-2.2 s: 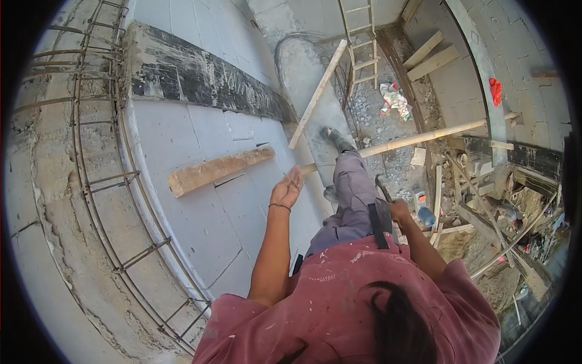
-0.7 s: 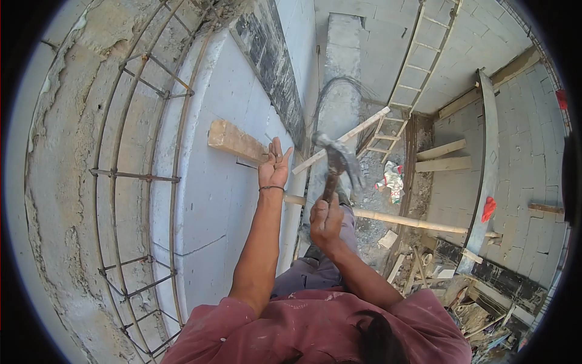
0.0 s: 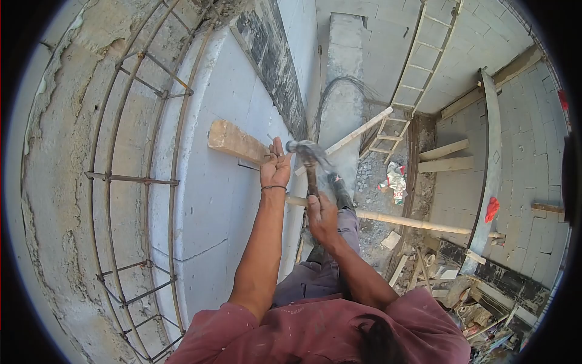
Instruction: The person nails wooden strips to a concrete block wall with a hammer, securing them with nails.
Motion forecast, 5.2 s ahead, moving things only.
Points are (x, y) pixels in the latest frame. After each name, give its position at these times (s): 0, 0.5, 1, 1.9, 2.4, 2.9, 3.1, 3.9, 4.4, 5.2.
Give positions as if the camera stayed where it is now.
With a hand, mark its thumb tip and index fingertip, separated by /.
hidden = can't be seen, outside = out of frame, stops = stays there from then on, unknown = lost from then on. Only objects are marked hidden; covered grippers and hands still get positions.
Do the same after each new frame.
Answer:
claw hammer: (311, 173) (340, 178) (333, 190) (339, 180) (348, 180) (375, 176) (465, 248) (367, 164) (320, 178) (319, 192)
left hand: (269, 154)/(269, 144) (272, 153)/(267, 145) (285, 163)/(288, 159) (212, 153)/(231, 126) (220, 153)/(233, 131) (221, 149)/(231, 129) (220, 150)/(232, 131) (220, 153)/(233, 131) (221, 151)/(235, 128) (219, 151)/(230, 130)
right hand: (313, 197)/(312, 202) (327, 200)/(321, 204) (328, 204)/(324, 210) (333, 197)/(328, 200) (339, 200)/(334, 203) (360, 197)/(353, 203) (455, 232)/(439, 212) (354, 191)/(351, 195) (317, 202)/(318, 204) (313, 209)/(312, 205)

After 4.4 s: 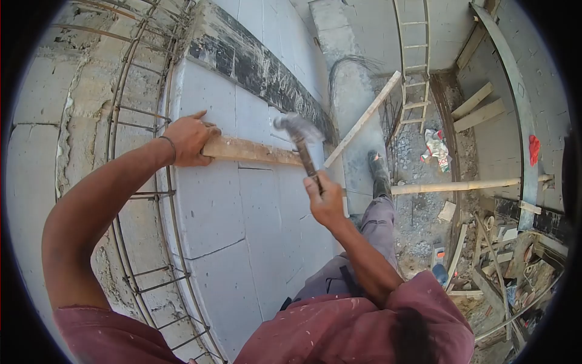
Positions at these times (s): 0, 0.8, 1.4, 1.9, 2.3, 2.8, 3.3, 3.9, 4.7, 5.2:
claw hammer: (306, 157) (311, 171) (293, 180) (291, 188) (288, 183) (405, 215) (399, 234) (389, 260) hidden hidden
left hand: (205, 158)/(214, 136) (204, 159)/(211, 139) (204, 158)/(212, 137) (206, 158)/(214, 136) (206, 158)/(213, 136) (218, 167)/(219, 139) (264, 161)/(264, 143) (262, 159)/(269, 146) (280, 170)/(288, 150) (280, 175)/(284, 158)
right hand: (309, 181)/(313, 183) (309, 190)/(310, 187) (291, 192)/(292, 194) (287, 199)/(289, 209) (292, 186)/(294, 196) (399, 199)/(400, 205) (392, 239)/(392, 239) (410, 249)/(410, 249) (357, 288)/(355, 290) (386, 273)/(386, 273)

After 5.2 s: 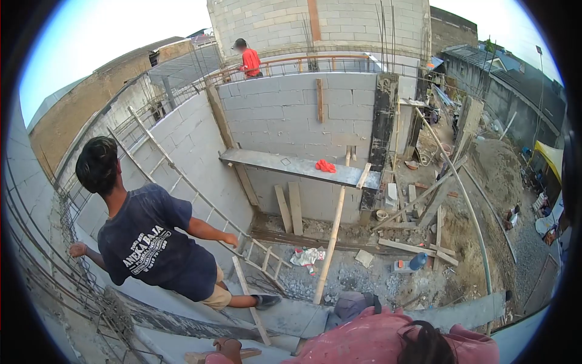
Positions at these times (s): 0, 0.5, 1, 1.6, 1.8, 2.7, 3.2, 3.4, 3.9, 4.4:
claw hammer: hidden hidden hidden hidden hidden hidden (419, 283) (399, 295) (307, 323) (287, 313)
left hand: (249, 357)/(239, 350) (254, 352)/(243, 350) (358, 316)/(353, 318) (349, 337)/(342, 343) (354, 338)/(348, 344) (357, 318)/(356, 320) (349, 342)/(352, 347) (358, 325)/(354, 333) (316, 318)/(316, 318) (292, 312)/(294, 312)
right hand: (350, 307)/(352, 308) (396, 297)/(398, 300) (418, 284)/(419, 288) (427, 271)/(427, 275) (428, 269)/(429, 273) (438, 277)/(440, 280) (419, 296)/(423, 295) (393, 303)/(396, 300) (371, 308)/(367, 306) (430, 303)/(431, 305)

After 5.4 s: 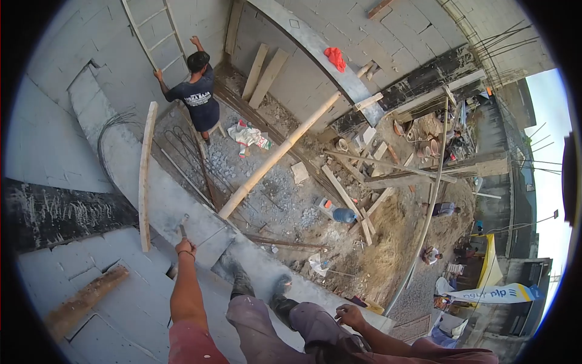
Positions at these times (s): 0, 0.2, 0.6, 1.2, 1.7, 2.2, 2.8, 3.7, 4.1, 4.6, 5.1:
claw hammer: (184, 234) (223, 261) (343, 315) (354, 339) (365, 309) (376, 274) (379, 184) (423, 40) outside outside outside
left hand: (185, 236)/(190, 240) (226, 263)/(229, 267) (346, 326)/(345, 331) (193, 309)/(190, 306) (250, 283)/(246, 276) (211, 262)/(203, 255) (207, 59)/(205, 61) (318, 30)/(312, 33) outside outside outside
right hand: (337, 311)/(336, 312) (327, 307)/(330, 307) (348, 281)/(337, 287) (360, 329)/(357, 329) (340, 285)/(338, 288) (369, 284)/(368, 287) (374, 190)/(374, 194) (426, 42)/(426, 43) outside outside outside

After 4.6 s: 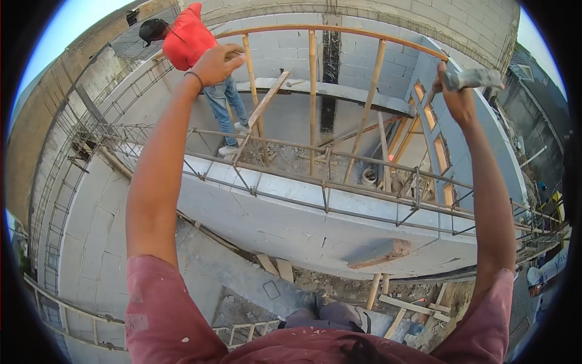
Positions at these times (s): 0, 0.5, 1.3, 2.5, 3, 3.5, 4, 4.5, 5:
claw hammer: (459, 82) (417, 140) (414, 151) (404, 158) (411, 156) (411, 159) (413, 166) stops
left hand: (240, 62)/(240, 56) (258, 127)/(255, 123) (256, 123)/(251, 127) (252, 112)/(251, 112) (248, 114)/(245, 117) stops
right hand: (438, 69)/(438, 83) (430, 142)/(432, 139) (425, 162)/(434, 157) (423, 162)/(416, 155) (417, 154)/(413, 149) (418, 155)/(415, 150) (422, 161)/(415, 158) stops

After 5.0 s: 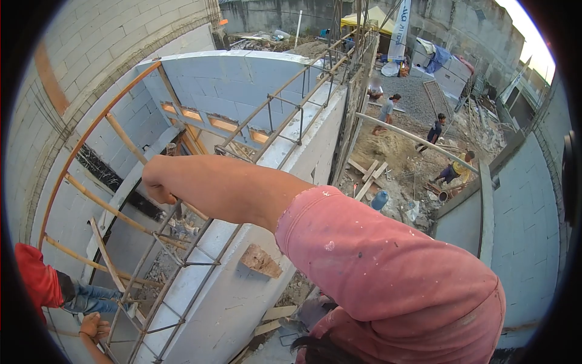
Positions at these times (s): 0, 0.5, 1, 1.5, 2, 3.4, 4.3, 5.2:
claw hammer: (177, 207) (178, 206) (177, 206) (175, 203) (178, 207) (178, 205) (186, 161) (164, 162)
left hand: (97, 314)/(99, 314) (96, 314)/(98, 313) (96, 315)/(98, 313) (97, 315)/(97, 312) (97, 315)/(100, 315) (97, 313)/(100, 316) (97, 296)/(97, 299) (103, 321)/(104, 324)
right hand: (174, 202)/(170, 194) (176, 204)/(169, 196) (177, 207)/(169, 196) (177, 207)/(169, 196) (175, 204)/(169, 195) (173, 201)/(169, 195) (197, 222)/(185, 220) (163, 211)/(154, 210)

